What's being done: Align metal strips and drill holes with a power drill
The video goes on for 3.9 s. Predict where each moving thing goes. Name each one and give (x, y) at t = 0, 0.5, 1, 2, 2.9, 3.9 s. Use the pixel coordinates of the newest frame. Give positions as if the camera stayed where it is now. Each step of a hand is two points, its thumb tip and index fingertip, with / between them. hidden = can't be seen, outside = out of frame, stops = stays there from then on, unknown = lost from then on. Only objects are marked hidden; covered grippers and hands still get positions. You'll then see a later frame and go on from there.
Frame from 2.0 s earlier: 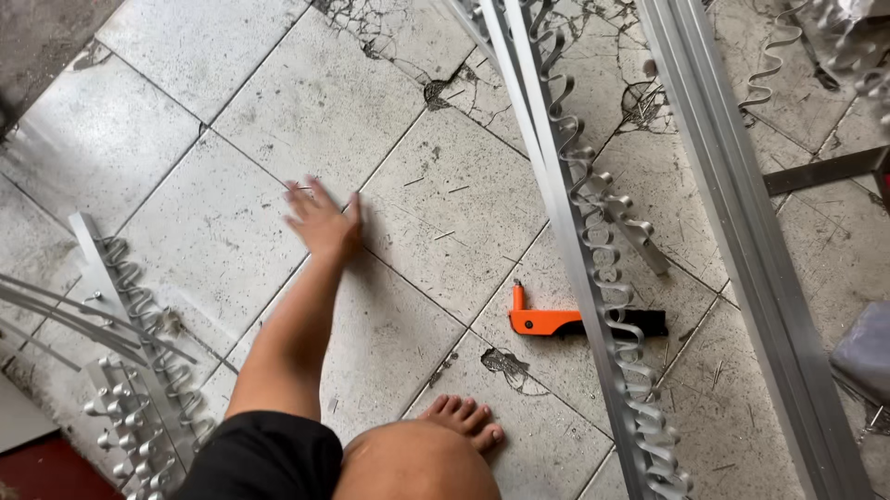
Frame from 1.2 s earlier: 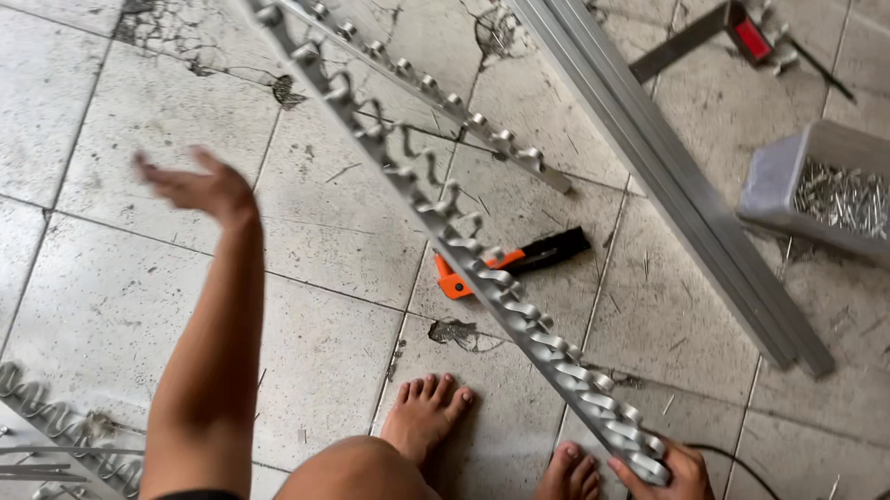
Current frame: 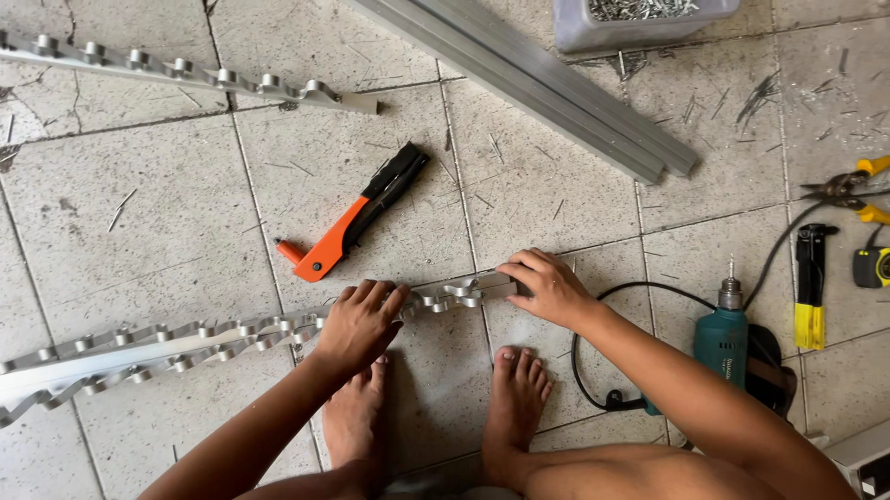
aluminium bar with wavy metal strip: (250, 343) (435, 298) (398, 305) (127, 363) (304, 306) (351, 336)
aluminium bar with wavy metal strip: (248, 331) (495, 299) (486, 325) (199, 310) (509, 219) (686, 279)
left hand: (395, 329)/(404, 293) (398, 317)/(411, 281) (497, 346)/(512, 349) (492, 302)/(461, 274) (405, 343)/(417, 326) (402, 330)/(428, 303)
right hand: (511, 297)/(502, 272) (504, 298)/(506, 266) (506, 298)/(510, 266) (518, 298)/(510, 264) (498, 264)/(491, 236) (551, 289)/(565, 255)

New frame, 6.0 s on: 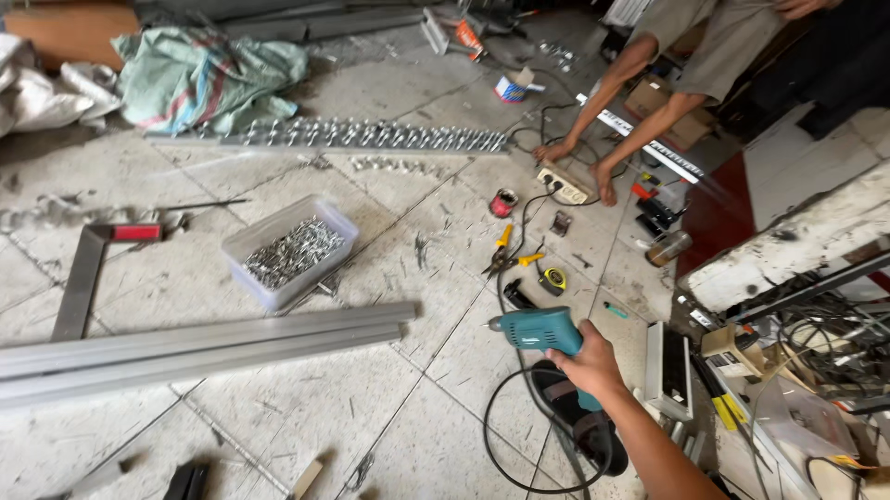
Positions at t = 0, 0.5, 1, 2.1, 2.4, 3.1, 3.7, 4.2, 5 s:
teal power drill: (545, 332) (467, 385) (462, 404) outside outside outside outside outside outside
right hand: (551, 352)/(573, 342) (489, 406)/(485, 366) (484, 422)/(486, 385) outside outside outside outside outside outside

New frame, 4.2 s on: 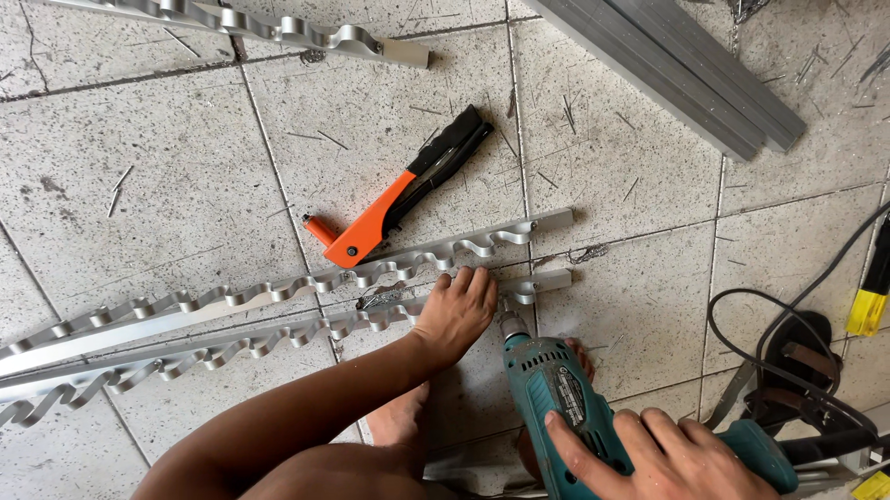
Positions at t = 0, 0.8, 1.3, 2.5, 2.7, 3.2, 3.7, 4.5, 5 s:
teal power drill: (562, 411) (565, 410) (636, 401) (647, 386) (668, 401) (661, 389) (651, 405) (699, 391) (613, 414)
aluminium bar with wavy metal strip: (292, 331) (291, 333) (294, 341) (286, 377) (286, 377) (324, 336) (325, 337) (327, 328) (314, 333)
left hand: (481, 300)/(482, 289) (481, 301)/(482, 293) (481, 320)/(505, 273) (692, 315)/(671, 346) (691, 315)/(674, 327) (479, 307)/(504, 274) (472, 328)/(508, 286) (464, 295)/(493, 265) (470, 293)/(474, 291)
right hand: (611, 446)/(552, 412) (618, 432)/(554, 407) (748, 476)/(668, 390) (646, 410)/(712, 376) (726, 457)/(709, 429) (725, 445)/(702, 394) (737, 469)/(691, 411) (745, 458)/(766, 390) (703, 464)/(668, 413)

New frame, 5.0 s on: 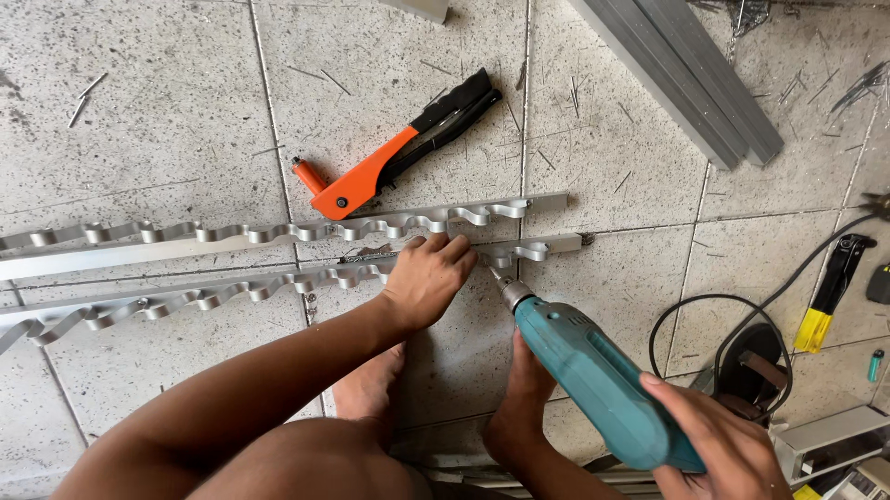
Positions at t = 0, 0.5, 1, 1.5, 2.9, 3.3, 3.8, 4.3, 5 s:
teal power drill: (595, 382) (570, 369) (567, 368) (552, 360) (535, 344) (579, 375) (557, 379) (551, 389) (538, 389)
aluminium bar with wavy metal strip: (292, 279) (280, 282) (278, 282) (271, 280) (277, 266) (270, 276) (265, 292) stops
left hand: (457, 264)/(461, 263) (461, 265)/(465, 265) (462, 263)/(463, 266) (459, 262)/(467, 255) (458, 253)/(458, 253) (457, 264)/(470, 231) (427, 286)/(436, 263) (448, 278)/(448, 280) (450, 280)/(450, 281)
right hand: (679, 434)/(652, 380) (653, 412)/(618, 365) (656, 407)/(614, 365) (642, 443)/(572, 335) (590, 358)/(522, 342) outside/(594, 367) (643, 412)/(586, 362) (637, 428)/(583, 377) (617, 422)/(562, 378)

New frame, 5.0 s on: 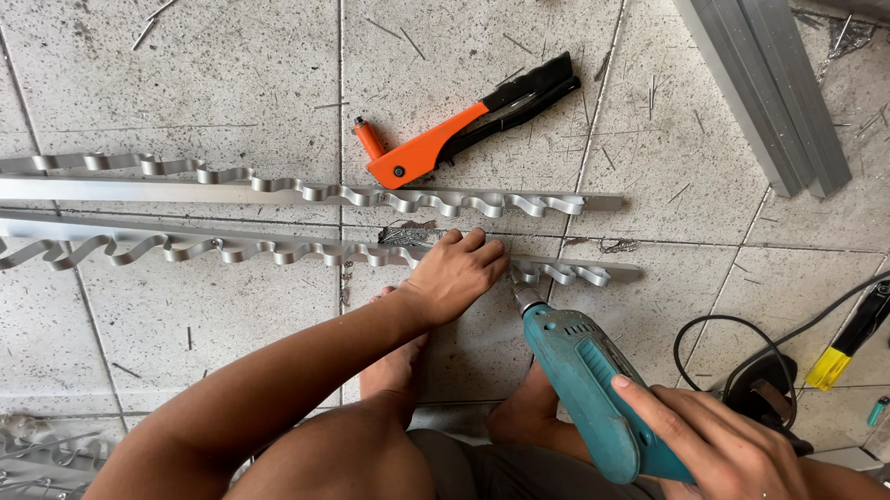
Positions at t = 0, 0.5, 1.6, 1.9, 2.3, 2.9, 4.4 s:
teal power drill: (587, 389) (587, 374) (591, 385) (598, 368) (596, 377) (597, 376) (567, 387)
right hand: (663, 433)/(618, 382) (646, 432)/(614, 348) (683, 441)/(624, 371) (668, 420)/(632, 348) (694, 426)/(631, 358) (663, 443)/(628, 351) (575, 499)/(582, 367)

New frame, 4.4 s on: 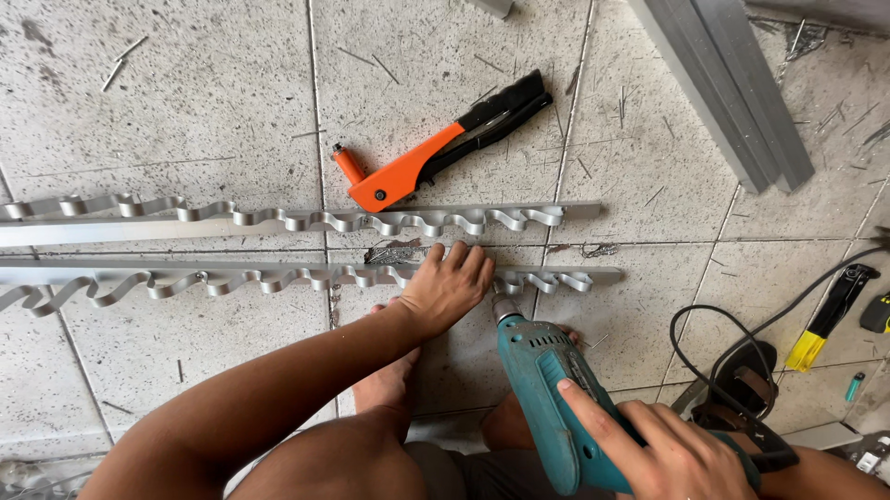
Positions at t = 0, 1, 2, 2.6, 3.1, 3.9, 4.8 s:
teal power drill: (553, 400) (551, 402) (583, 405) (613, 407) (579, 408) (570, 400) (550, 407)
aluminium bar with wavy metal strip: (311, 275) (311, 271) (357, 270) (330, 275) (323, 275) stops
left hand: (484, 268)/(475, 272) (469, 273)/(472, 266) (455, 276)/(466, 254) (466, 279)/(469, 277) (469, 284)/(474, 282) (470, 283)/(471, 285) (474, 278)/(470, 274)
right hand: outside/(567, 379) (632, 459)/(555, 386) (594, 496)/(583, 382) (673, 457)/(650, 390) (617, 457)/(610, 398) (625, 446)/(601, 383) (597, 455)/(563, 386)

